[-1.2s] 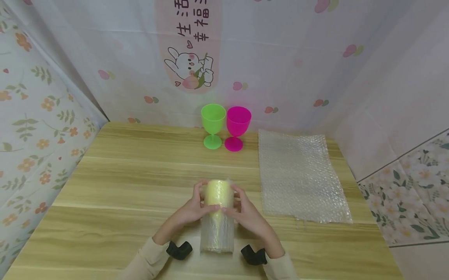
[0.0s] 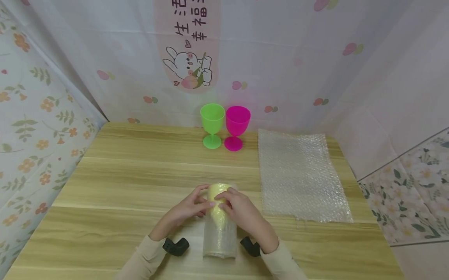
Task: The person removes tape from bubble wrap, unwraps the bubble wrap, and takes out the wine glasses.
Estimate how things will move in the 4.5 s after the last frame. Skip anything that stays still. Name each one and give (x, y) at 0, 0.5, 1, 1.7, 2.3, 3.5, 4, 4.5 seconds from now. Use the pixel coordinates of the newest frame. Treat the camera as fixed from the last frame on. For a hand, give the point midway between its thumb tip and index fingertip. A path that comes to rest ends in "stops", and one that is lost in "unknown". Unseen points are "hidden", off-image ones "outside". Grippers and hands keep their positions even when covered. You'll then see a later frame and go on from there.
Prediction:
right hand: (219, 205) (215, 203) (216, 205) (219, 206) (221, 206) (239, 195) (234, 191) (244, 188)

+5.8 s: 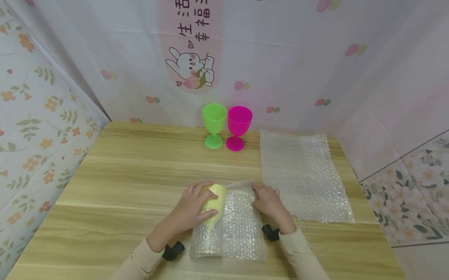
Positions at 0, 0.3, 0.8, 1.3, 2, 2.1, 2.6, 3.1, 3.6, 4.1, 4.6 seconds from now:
yellow plastic wine glass: (212, 213) (213, 213) (213, 212) (213, 212) (205, 209) (204, 209) (188, 217) stops
clear bubble wrap sheet: (227, 222) (227, 221) (225, 220) (225, 220) (223, 221) (222, 221) (213, 223) (210, 221) (205, 215) stops
left hand: (220, 206) (220, 207) (217, 206) (221, 208) (220, 224) (209, 221) (172, 216) (170, 200) (175, 195) (175, 194) (176, 198)
right hand: (255, 194) (246, 195) (232, 221) (232, 223) (233, 221) (233, 221) (232, 219) (231, 217) (232, 212) (234, 196) (235, 197)

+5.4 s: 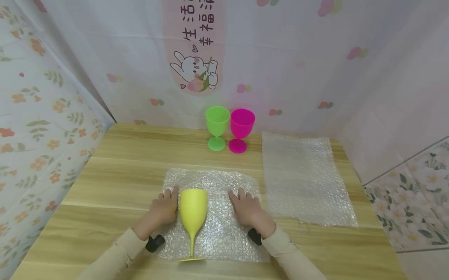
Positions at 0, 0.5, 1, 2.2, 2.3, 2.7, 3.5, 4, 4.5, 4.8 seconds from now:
yellow plastic wine glass: (193, 218) (193, 218) (193, 218) (214, 161) (215, 158) (224, 146) (221, 133) stops
left hand: (178, 199) (178, 198) (181, 216) unknown

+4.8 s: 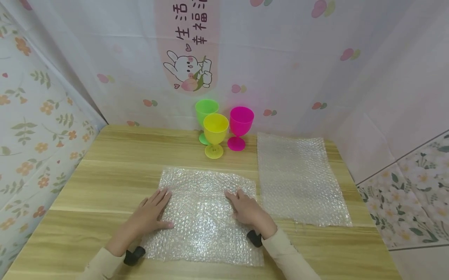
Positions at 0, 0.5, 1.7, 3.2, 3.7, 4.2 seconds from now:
clear bubble wrap sheet: (206, 215) (206, 215) (208, 223) (295, 182) (297, 183) (298, 173)
right hand: (232, 205) (250, 195) (262, 206) (351, 205) (344, 208) (344, 211)

